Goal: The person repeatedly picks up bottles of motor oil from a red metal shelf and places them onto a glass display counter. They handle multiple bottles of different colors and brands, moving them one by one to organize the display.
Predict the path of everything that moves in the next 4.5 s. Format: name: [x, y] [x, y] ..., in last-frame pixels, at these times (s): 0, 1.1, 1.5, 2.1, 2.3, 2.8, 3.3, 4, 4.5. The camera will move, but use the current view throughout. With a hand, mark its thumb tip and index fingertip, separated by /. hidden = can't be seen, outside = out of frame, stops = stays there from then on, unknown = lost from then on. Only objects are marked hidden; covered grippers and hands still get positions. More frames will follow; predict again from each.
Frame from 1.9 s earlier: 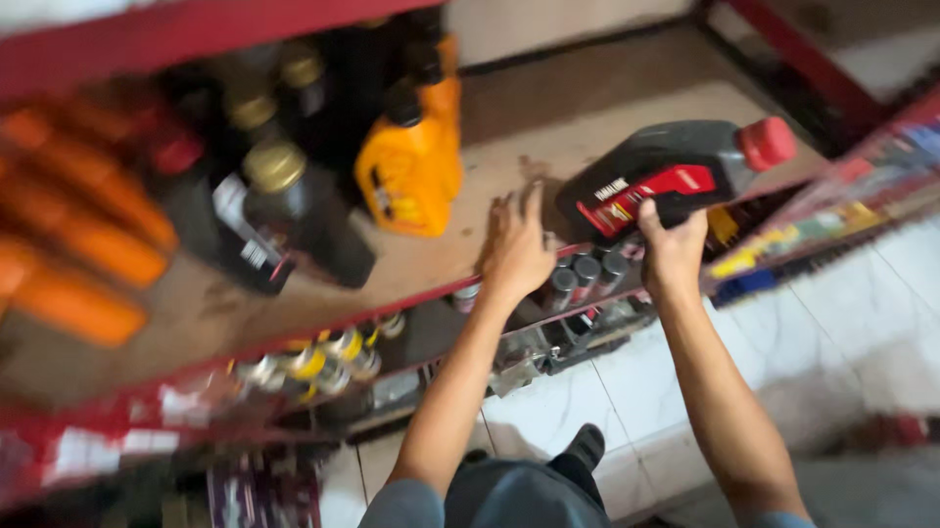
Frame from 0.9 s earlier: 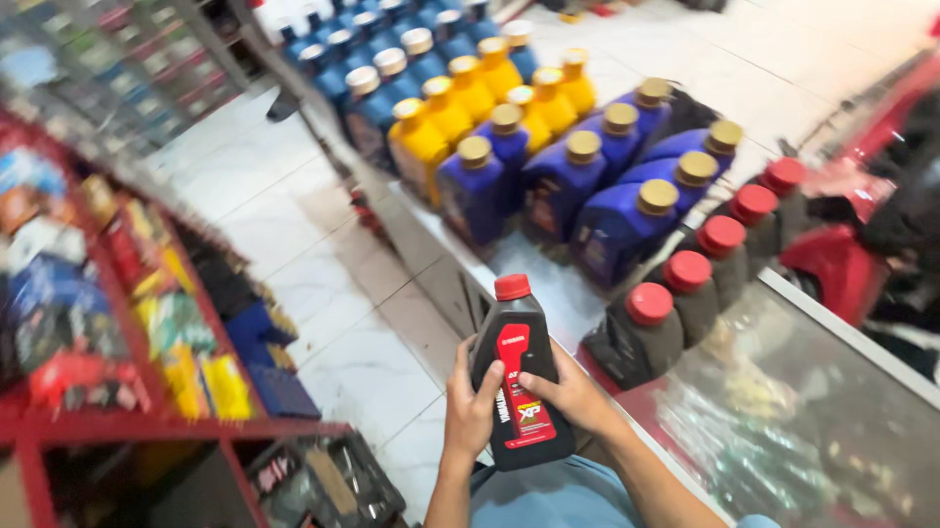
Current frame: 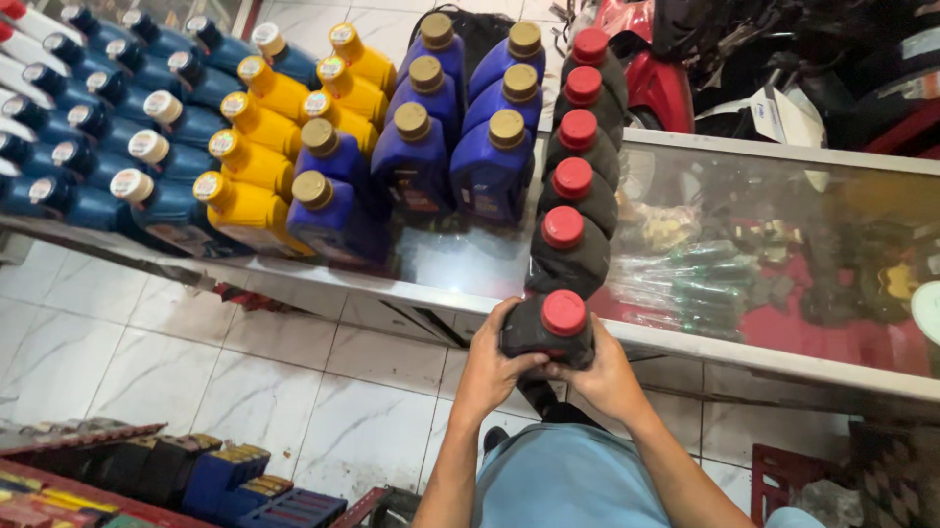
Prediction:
black oil bottle with red cap: [549, 329] [567, 295] [580, 284] [574, 282] [568, 284] [532, 341] stops
left hand: [546, 355]/[519, 296] [577, 361]/[538, 328] [577, 338]/[541, 261] [571, 345]/[529, 262] [561, 346]/[506, 268] [471, 380]/[433, 360] [442, 517]/[409, 517] outside unknown
right hand: [543, 366]/[558, 314] [608, 319]/[602, 297] [630, 312]/[619, 269] [628, 313]/[626, 272] [643, 314]/[635, 286] [653, 392]/[607, 369] [520, 503]/[490, 508] outside unknown

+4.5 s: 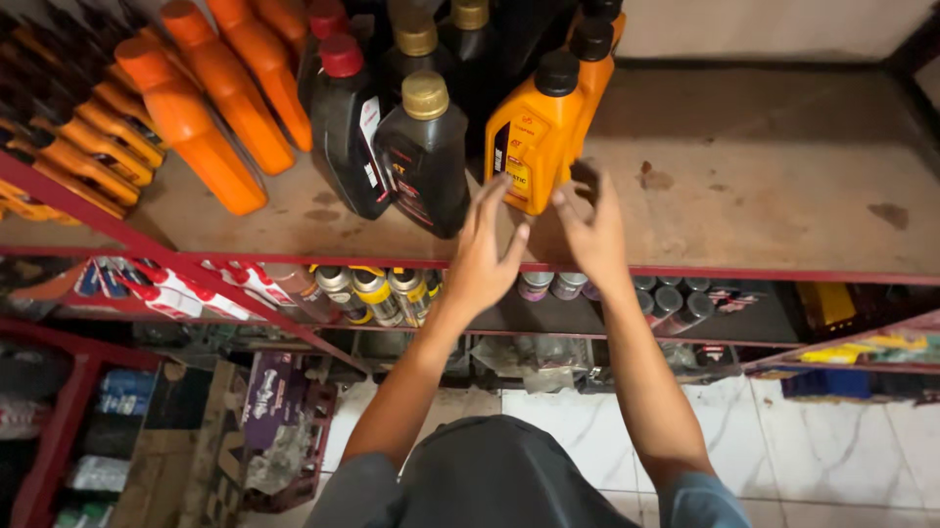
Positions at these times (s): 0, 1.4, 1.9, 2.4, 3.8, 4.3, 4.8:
orange oil bottle with black cap: [532, 141] [515, 250] [545, 298] outside outside outside outside
left hand: [522, 228]/[501, 179] [484, 255]/[487, 217] [513, 283]/[539, 260] [668, 526]/[691, 495] outside outside [586, 475]/[601, 467]
right hand: [557, 194]/[575, 162] [523, 254]/[547, 210] [546, 313]/[584, 275] outside outside outside unknown

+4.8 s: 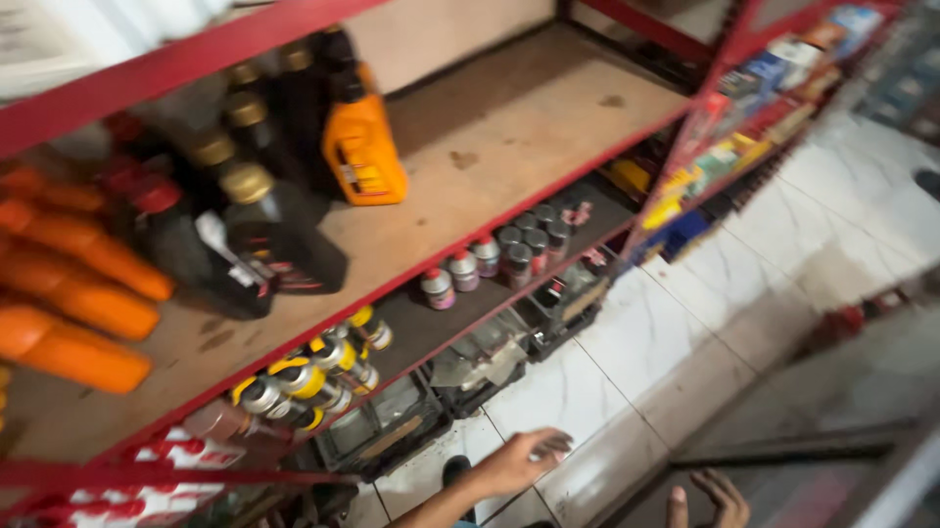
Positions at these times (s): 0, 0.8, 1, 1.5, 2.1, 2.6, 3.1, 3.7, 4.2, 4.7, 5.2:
orange oil bottle with black cap: [363, 144] [363, 144] [304, 84] [306, 92] [511, 229] [746, 481] outside outside outside outside hidden
left hand: [563, 460]/[572, 445] [360, 205]/[335, 173] [358, 199]/[335, 163] [355, 191]/[316, 153] [446, 236]/[440, 207] [702, 483]/[730, 443] outside outside outside outside [522, 368]/[531, 360]

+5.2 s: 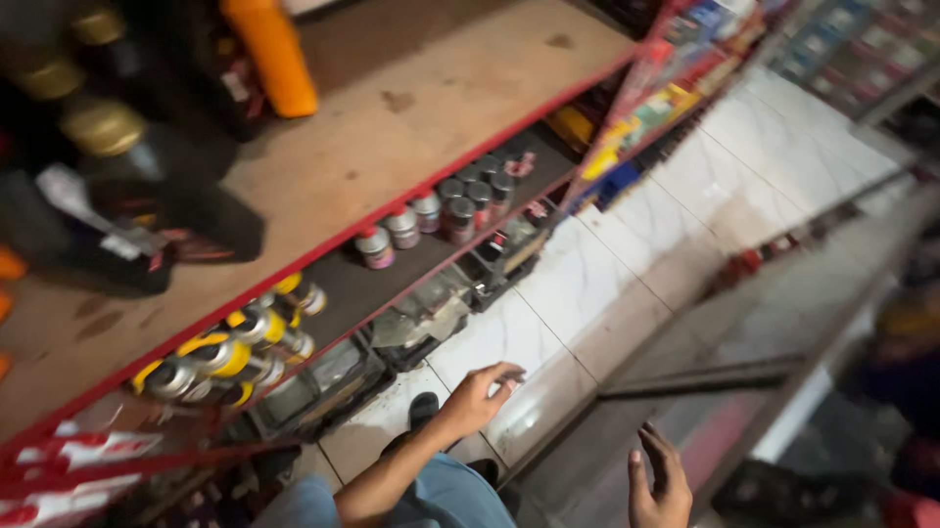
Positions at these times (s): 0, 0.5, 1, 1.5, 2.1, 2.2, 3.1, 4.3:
orange oil bottle with black cap and black label: [273, 53] [273, 53] [273, 53] [273, 53] outside outside outside [680, 491]
left hand: [516, 386]/[525, 375] [367, 265]/[364, 235] [282, 130]/[256, 88] [233, 50]/[197, 24] [232, 45]/[190, 39] [232, 46]/[191, 40] [422, 82]/[405, 49] [695, 442]/[763, 442]
right hand: [633, 453]/[643, 433] [472, 315]/[473, 294] [339, 42]/[343, 19] outside outside outside [472, 11]/outside [665, 470]/[728, 509]

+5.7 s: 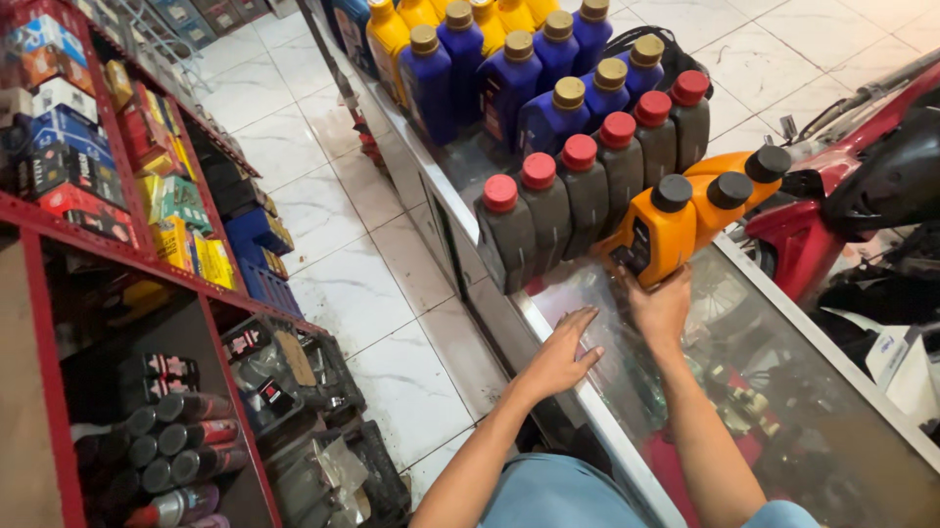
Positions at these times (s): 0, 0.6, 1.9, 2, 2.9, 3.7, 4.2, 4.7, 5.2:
orange oil bottle with black cap and black label: [655, 232] [636, 281] hidden hidden hidden hidden hidden hidden hidden
left hand: [601, 351]/[595, 308] [537, 384]/[529, 351] outside outside unknown
right hand: [622, 269]/[672, 260] [619, 323]/[655, 264] [359, 434]/[361, 408] [262, 494]/[262, 467] unknown

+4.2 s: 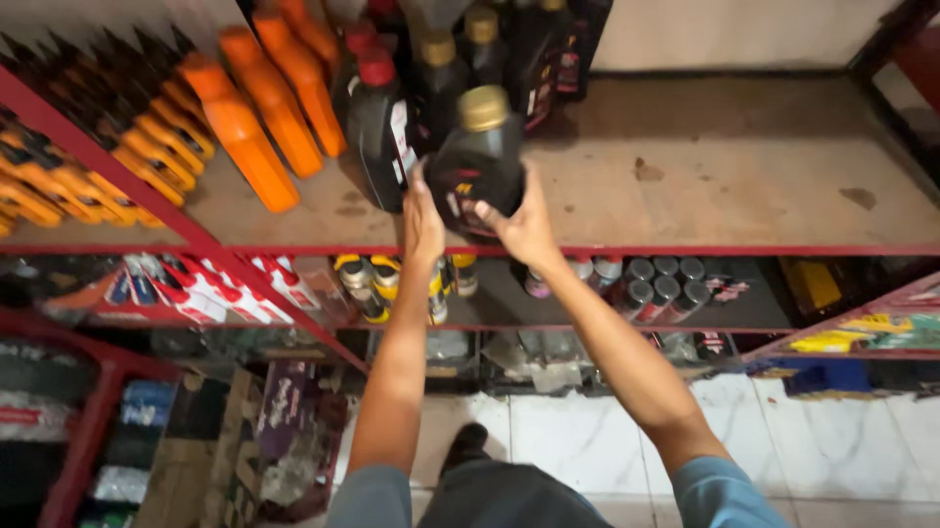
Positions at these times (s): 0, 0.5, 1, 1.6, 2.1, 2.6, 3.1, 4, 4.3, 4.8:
black 4T oil bottle with gold cap: [476, 169] [497, 316] [694, 512] outside outside outside outside hidden hidden hidden
left hand: [418, 184]/[428, 164] [459, 282]/[481, 256] [684, 501]/[687, 456] outside outside outside outside outside [499, 423]/[414, 367] [426, 348]/[345, 309]
right hand: [479, 206]/[511, 159] [513, 356]/[540, 281] outside/[769, 527] outside outside unknown

